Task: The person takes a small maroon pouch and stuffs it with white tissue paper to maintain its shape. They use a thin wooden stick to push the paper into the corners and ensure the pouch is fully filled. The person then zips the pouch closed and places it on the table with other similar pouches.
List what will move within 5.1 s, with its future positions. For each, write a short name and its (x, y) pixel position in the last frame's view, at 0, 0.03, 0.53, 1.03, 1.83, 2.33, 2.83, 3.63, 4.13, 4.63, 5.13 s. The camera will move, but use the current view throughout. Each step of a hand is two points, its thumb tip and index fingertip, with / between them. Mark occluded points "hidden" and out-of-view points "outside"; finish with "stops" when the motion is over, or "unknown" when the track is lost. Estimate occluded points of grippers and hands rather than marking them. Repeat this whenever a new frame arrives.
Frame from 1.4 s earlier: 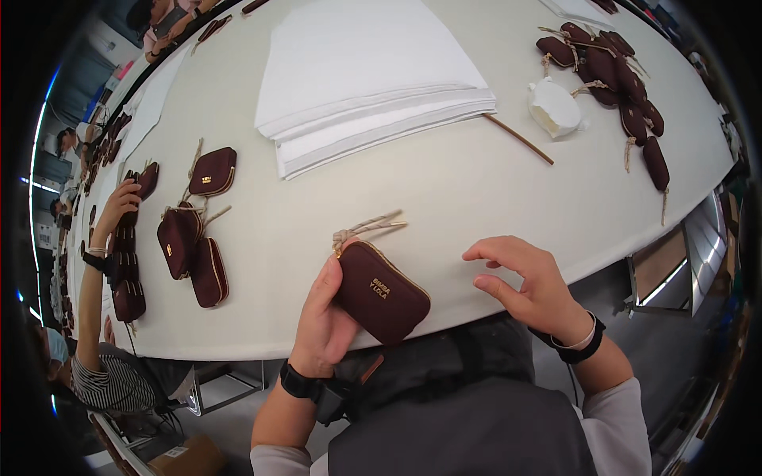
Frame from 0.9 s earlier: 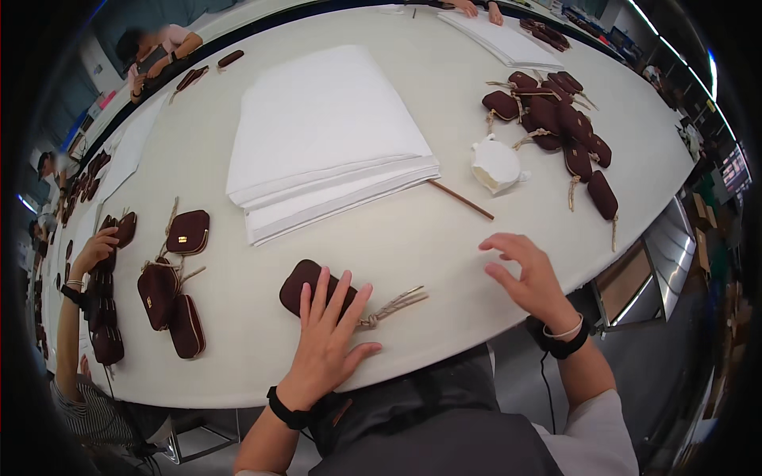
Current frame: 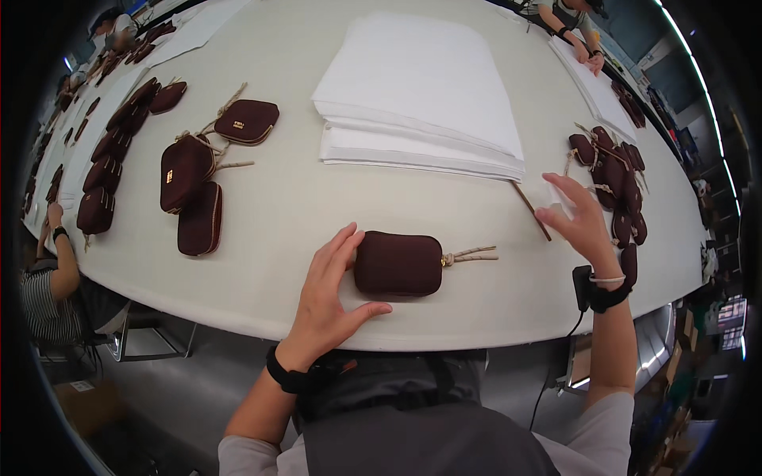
maroon zip pouch: (398, 264) (397, 264) (375, 272) (386, 273) (406, 283) (405, 284) (408, 284) (402, 282) (358, 305) (371, 292) (383, 279)
white cloth-wrapped block: (555, 200) (545, 204) (396, 254) (400, 235) (439, 246) (488, 255) (540, 254) (454, 275) (394, 279) (398, 273) (420, 283)
left hand: (386, 300)/(366, 231) (385, 301)/(364, 231) (389, 303)/(367, 220) (388, 310)/(355, 220) (399, 328)/(383, 233) (395, 329)/(381, 238) (394, 329)/(381, 238) (397, 330)/(381, 230) (397, 307)/(367, 218) (394, 308)/(363, 216) (391, 318)/(371, 218)
right hand: (544, 217)/(552, 182) (532, 228)/(538, 184) (383, 303)/(380, 232) (382, 284)/(391, 202) (423, 286)/(440, 218) (444, 318)/(487, 230) (523, 293)/(567, 215) (423, 327)/(425, 266) (383, 324)/(369, 279) (379, 318)/(369, 253) (409, 320)/(422, 249)

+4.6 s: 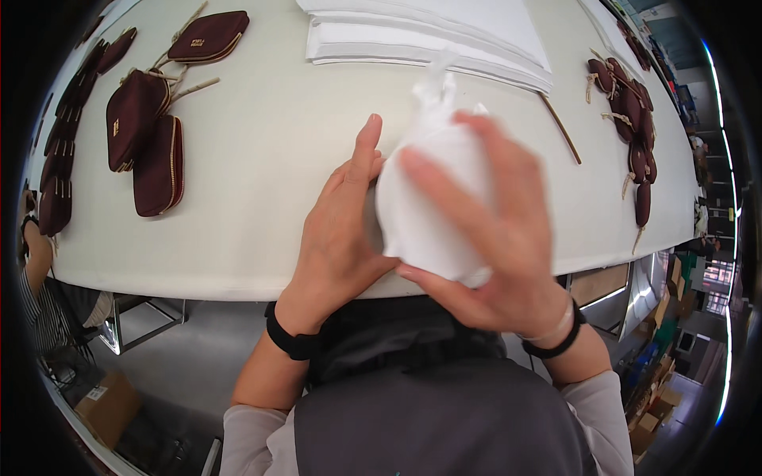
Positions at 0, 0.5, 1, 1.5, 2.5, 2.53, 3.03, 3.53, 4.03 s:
maroon zip pouch: (389, 223) (403, 204) (427, 202) (388, 207) (399, 161) (401, 167) (465, 228) (452, 214) (456, 217)
white cloth-wrapped block: (435, 196) (458, 208) (555, 192) (465, 185) (594, 188) stops
left hand: (415, 240)/(374, 121) (411, 253)/(386, 123) (417, 267)/(385, 134) (410, 256)/(391, 140) (318, 168)/(418, 158) (328, 171)/(422, 162) (386, 200)/(419, 184) (397, 199)/(416, 186) (425, 232)/(407, 178)
right hand: (407, 258)/(393, 170) (446, 258)/(461, 162) (528, 244)/(568, 146) (430, 245)/(440, 157) (482, 242)/(482, 190) (470, 243)/(465, 187) (510, 221)/(475, 182) (495, 251)/(478, 190) (481, 263)/(505, 173)

